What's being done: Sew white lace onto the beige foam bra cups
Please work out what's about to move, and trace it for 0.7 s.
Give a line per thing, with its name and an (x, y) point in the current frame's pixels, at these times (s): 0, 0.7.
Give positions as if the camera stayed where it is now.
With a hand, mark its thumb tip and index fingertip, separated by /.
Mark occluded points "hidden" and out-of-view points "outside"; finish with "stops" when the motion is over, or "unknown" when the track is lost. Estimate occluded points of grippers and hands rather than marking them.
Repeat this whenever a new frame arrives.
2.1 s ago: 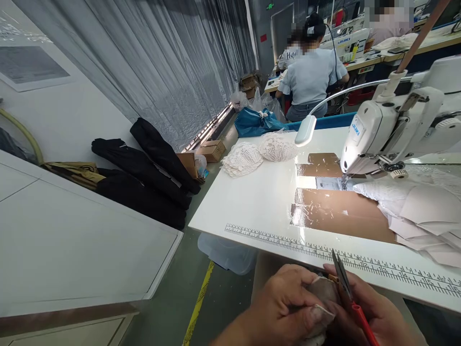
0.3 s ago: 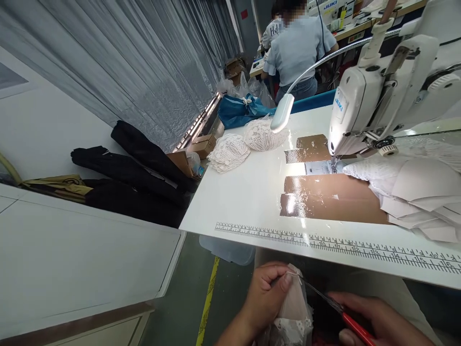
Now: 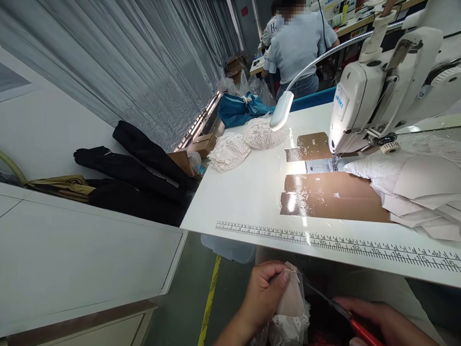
beige bra cup with white lace: (291, 304) (296, 313)
left hand: (291, 272)/(296, 279) (299, 286)/(303, 290)

